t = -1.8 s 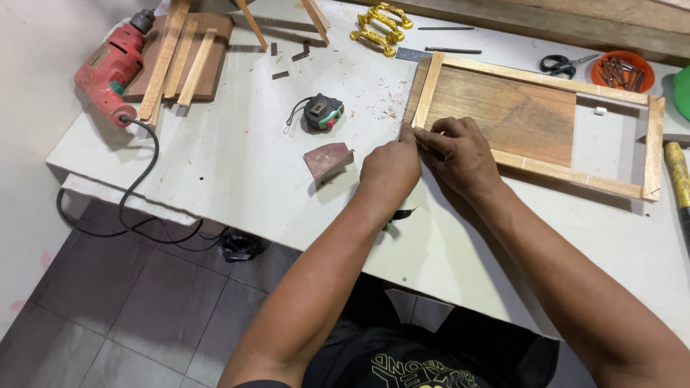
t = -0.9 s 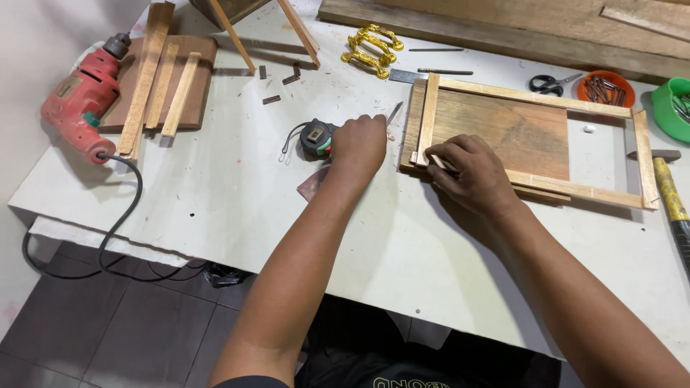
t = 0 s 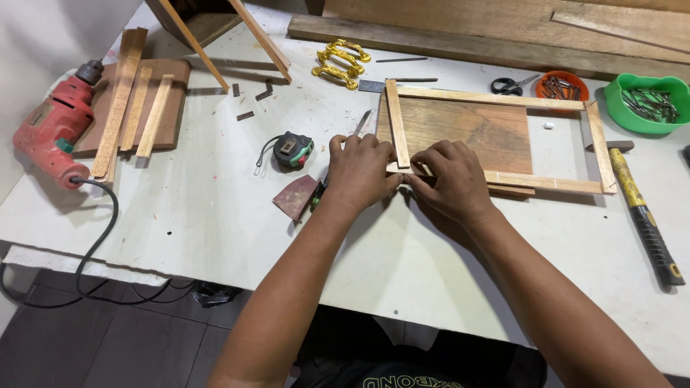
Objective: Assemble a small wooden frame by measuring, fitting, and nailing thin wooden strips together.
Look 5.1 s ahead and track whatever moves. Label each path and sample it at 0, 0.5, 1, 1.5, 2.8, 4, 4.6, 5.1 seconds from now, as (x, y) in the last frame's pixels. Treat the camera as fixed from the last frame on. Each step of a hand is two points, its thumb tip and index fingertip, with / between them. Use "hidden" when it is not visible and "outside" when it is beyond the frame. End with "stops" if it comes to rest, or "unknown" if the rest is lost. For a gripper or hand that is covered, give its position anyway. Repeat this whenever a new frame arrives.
small green-handled hand saw: (359, 127) (359, 127) (359, 127) (359, 127) (359, 127) (351, 142) (367, 98) (363, 158)
long thin wooden strip: (498, 178) (503, 181) (505, 182) (502, 178) (505, 187) (482, 177) stops
left hand: (399, 181)/(386, 160) (385, 164)/(389, 154) (400, 164)/(394, 146) (401, 164)/(396, 148) (382, 128)/(380, 118) (352, 168)/(338, 158) (359, 126)/(348, 110) (358, 187)/(347, 162)
right hand: (407, 178)/(419, 163) (413, 171)/(418, 161) (407, 182)/(412, 164) (410, 175)/(412, 153) (420, 143)/(420, 130) (399, 168)/(400, 158) (390, 169)/(386, 155) (389, 171)/(379, 156)

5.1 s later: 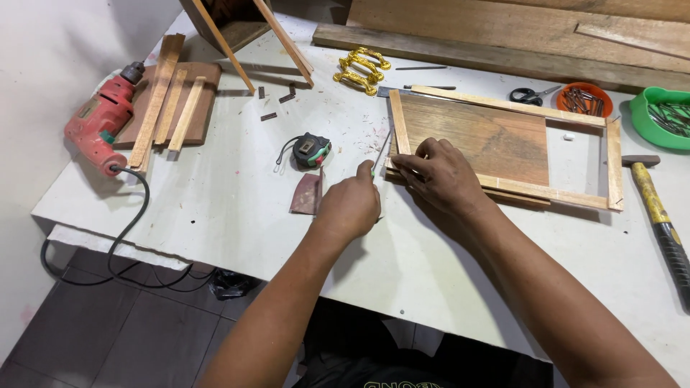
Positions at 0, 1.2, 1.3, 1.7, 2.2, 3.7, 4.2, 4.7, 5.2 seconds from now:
short thin wooden strip: (400, 127) (400, 127) (400, 127) (400, 127) (400, 127) (402, 138) (398, 141) (403, 144) (404, 145)
long thin wooden strip: (500, 185) (504, 185) (503, 185) (504, 186) (504, 188) (475, 199) stops
left hand: (372, 188)/(362, 164) (380, 216)/(373, 173) (381, 212)/(373, 171) (391, 198)/(377, 179) (384, 198)/(373, 183) (405, 107)/(387, 104) (402, 111)/(400, 102) (405, 113)/(402, 105) (407, 116)/(405, 108)
right hand: (403, 174)/(394, 159) (402, 178)/(398, 160) (400, 180)/(395, 161) (400, 180)/(396, 163) (401, 183)/(395, 163) (427, 113)/(432, 106) (420, 108)/(420, 99) (420, 113)/(422, 101) (420, 115)/(422, 106)

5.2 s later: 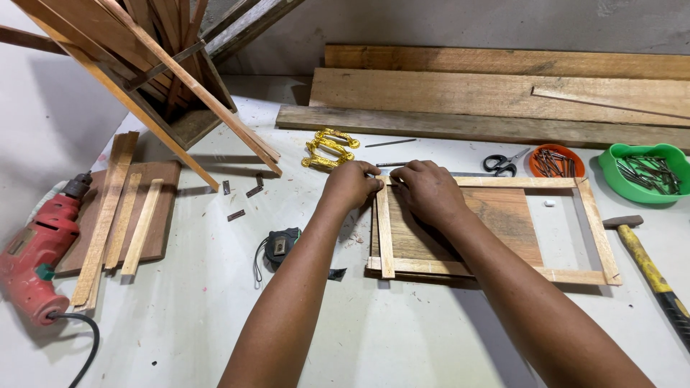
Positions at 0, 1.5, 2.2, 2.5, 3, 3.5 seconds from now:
long thin wooden strip: (482, 182) (488, 190) (493, 194) (495, 195) (493, 195) (500, 198)
left hand: (382, 185)/(378, 176) (380, 188)/(377, 185) (380, 183)/(367, 181) (380, 184)/(371, 183) (376, 185)/(367, 181) (398, 178)/(387, 174)
right hand: (396, 186)/(396, 176) (394, 193)/(392, 181) (398, 195)/(393, 184) (398, 197)/(393, 186) (396, 194)/(394, 186) (409, 198)/(409, 178)

